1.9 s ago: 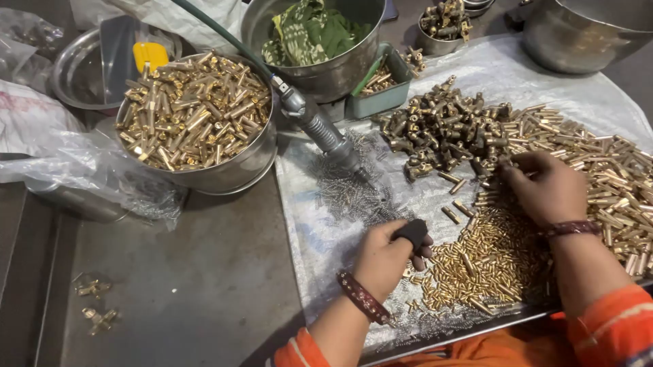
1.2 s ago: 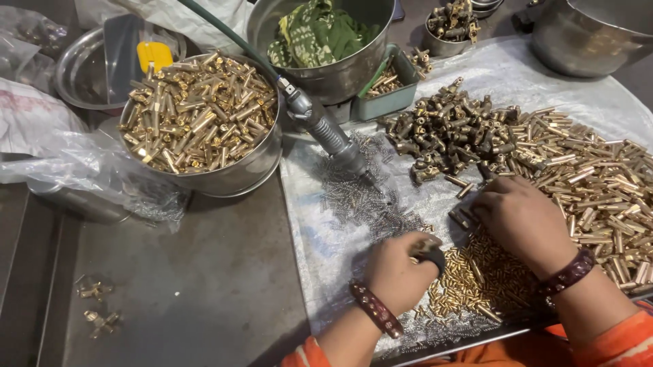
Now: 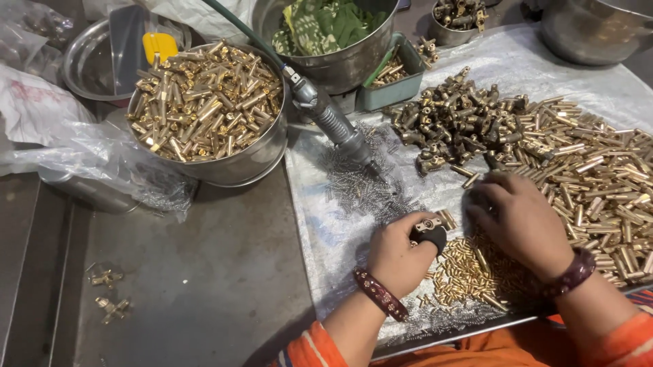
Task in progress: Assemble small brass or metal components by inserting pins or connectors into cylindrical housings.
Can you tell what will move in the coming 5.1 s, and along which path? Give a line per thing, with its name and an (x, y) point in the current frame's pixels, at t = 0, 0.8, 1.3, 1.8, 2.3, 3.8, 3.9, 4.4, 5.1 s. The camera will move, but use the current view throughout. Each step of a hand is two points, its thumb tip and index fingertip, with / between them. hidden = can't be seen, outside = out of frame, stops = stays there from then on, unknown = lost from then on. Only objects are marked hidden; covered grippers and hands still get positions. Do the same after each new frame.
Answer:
brass cross-shaped housing: (428, 224) (431, 229) (437, 240) (433, 242) (419, 237) (410, 248) (408, 249) (418, 259) (164, 257)
small brass sleeve: hidden (474, 178) (442, 229) (438, 234) hidden hidden hidden hidden hidden
left hand: (432, 239)/(434, 217) (434, 243)/(437, 222) (449, 250)/(445, 240) (438, 262)/(449, 254) (419, 214)/(433, 228) (408, 212)/(424, 223) (410, 210)/(425, 223) (425, 227)/(433, 238) (279, 238)/(286, 201)
right hand: (474, 206)/(478, 188) (473, 186)/(475, 174) (460, 227)/(453, 217) (456, 236)/(451, 225) (465, 220)/(460, 210) (435, 238)/(436, 223) (434, 239)/(435, 224) (447, 252)/(443, 236) (512, 159)/(515, 140)

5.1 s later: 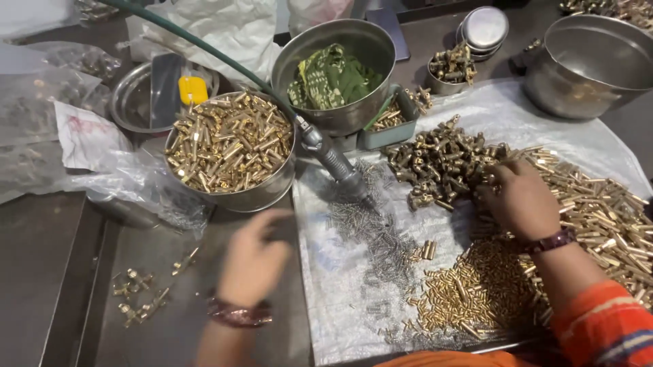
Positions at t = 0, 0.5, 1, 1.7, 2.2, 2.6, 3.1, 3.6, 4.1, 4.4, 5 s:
brass cross-shaped housing: hidden (485, 183) (493, 188) (386, 250) (417, 265) (406, 258) (363, 239) (402, 276) (412, 276) (403, 278) (380, 268)
left hand: (279, 246)/(287, 215) (414, 279)/(424, 277) (386, 252)/(399, 246) (394, 263)/(396, 247) (421, 282)/(428, 267) (416, 273)/(421, 254) (372, 249)/(381, 232) (406, 292)/(412, 279) (421, 294)/(423, 286) (408, 264)/(415, 274) (380, 246)/(396, 269)
right hand: (486, 186)/(490, 169) (488, 192)/(487, 175) (486, 200)/(487, 191) (408, 230)/(408, 219) (434, 264)/(432, 254) (437, 258)/(426, 250) (422, 259)/(413, 238) (432, 251)/(422, 232) (429, 265)/(425, 258) (433, 258)/(427, 243) (420, 267)/(411, 247)

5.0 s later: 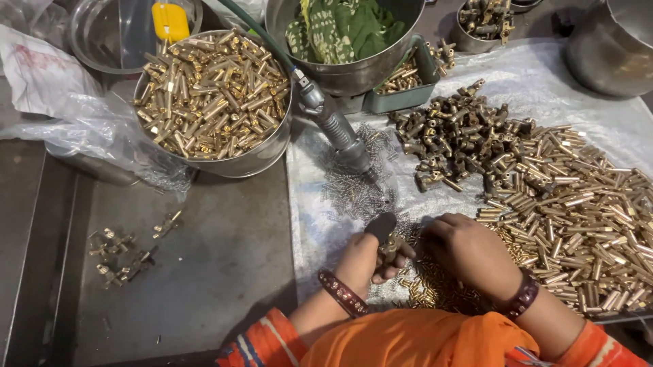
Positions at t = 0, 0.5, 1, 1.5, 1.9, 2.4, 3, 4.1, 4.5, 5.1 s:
brass cross-shaped housing: (389, 248) (392, 245) (397, 260) (398, 275) (403, 264) hidden hidden hidden hidden hidden
brass cross-shaped housing: hidden hidden hidden hidden (472, 164) (401, 228) (408, 238) (407, 242) (412, 240) (390, 253)
left hand: (390, 224)/(406, 251) (387, 217)/(401, 251) (396, 229)/(407, 246) (402, 246)/(412, 254) (406, 234)/(411, 250) (412, 254)/(409, 219) (406, 255)/(416, 237) (413, 260)/(421, 243) (422, 259)/(424, 258) (388, 221)/(403, 250)
right hand: (432, 248)/(423, 226) (436, 235)/(434, 223) (414, 257)/(415, 244) (418, 268)/(421, 257) (464, 168)/(476, 152) (433, 207)/(431, 192) (428, 221)/(420, 207) (429, 224)/(422, 216) (433, 246)/(426, 234) (425, 235)/(424, 222)

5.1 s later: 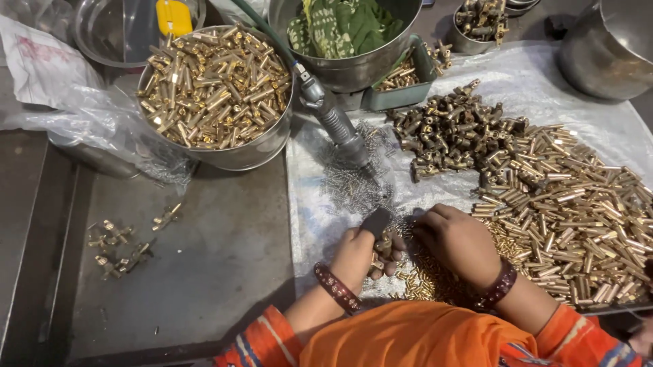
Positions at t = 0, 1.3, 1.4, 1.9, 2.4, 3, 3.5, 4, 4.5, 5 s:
brass cross-shaped housing: (384, 248) hidden hidden (134, 241) stops
brass cross-shaped housing: hidden hidden hidden (435, 174) (435, 180) (351, 212) (347, 218) (336, 211) (366, 241) (371, 241)
bunch of tiny steel springs: (386, 220) (386, 220) (386, 220) (386, 220) (386, 220) (395, 192) (411, 175) stops
left hand: (382, 218)/(396, 247) (311, 228)/(315, 235) (249, 224)/(239, 219) (350, 256)/(339, 258) (417, 268)/(414, 237) (363, 227)/(354, 194) (354, 234)/(349, 216) (339, 230)/(343, 212) (366, 257)/(372, 248) (378, 254)/(384, 242)
right hand: (418, 233)/(417, 220) (410, 249)/(413, 236) (449, 216)/(453, 201) (438, 185)/(444, 172) (443, 187)/(443, 177) (399, 231)/(379, 216) (426, 217)/(421, 202) (380, 256)/(372, 239) (386, 255)/(385, 230) (391, 237)/(389, 217)

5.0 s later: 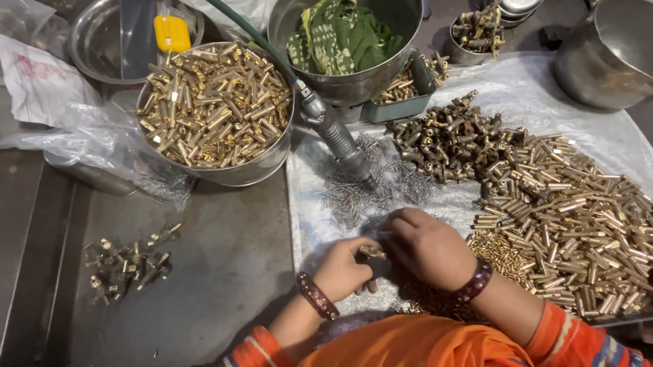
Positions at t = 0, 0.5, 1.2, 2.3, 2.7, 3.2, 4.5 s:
brass cross-shaped housing: (371, 252) (366, 244) (348, 228) (377, 258) (371, 246) (371, 245) (377, 248)
left hand: (379, 265)/(384, 253) (376, 256)/(380, 248) (354, 241)/(359, 229) (383, 275)/(393, 262) (387, 258)/(393, 248) (383, 256)/(390, 248) (385, 263)/(395, 252)
right hand: (392, 249)/(389, 229) (395, 259)/(389, 242) (381, 278)/(365, 263) (393, 260)/(391, 248) (429, 225)/(429, 212) (483, 226)/(486, 211) (412, 258)/(410, 243)

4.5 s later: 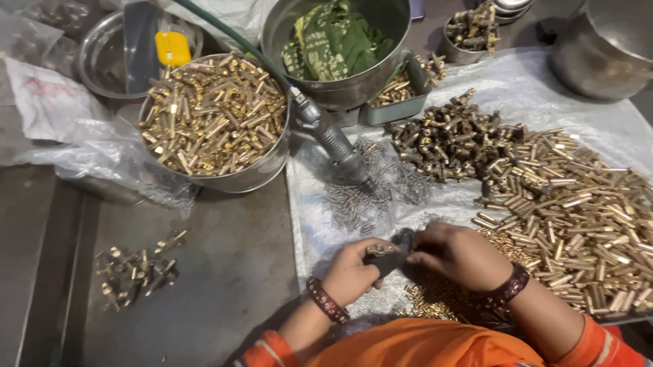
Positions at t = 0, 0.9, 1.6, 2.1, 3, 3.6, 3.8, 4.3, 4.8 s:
thin metal pin: hidden (399, 252) (397, 253) (395, 249) (403, 238) (399, 251) (399, 253) (403, 256) (407, 255)
right hand: (415, 258)/(413, 242) (407, 260)/(405, 252) (403, 259)/(400, 253) (406, 256)/(401, 248) (418, 242)/(411, 233) (406, 258)/(400, 245) (412, 256)/(400, 243) (416, 262)/(400, 244) (414, 263)/(400, 242)

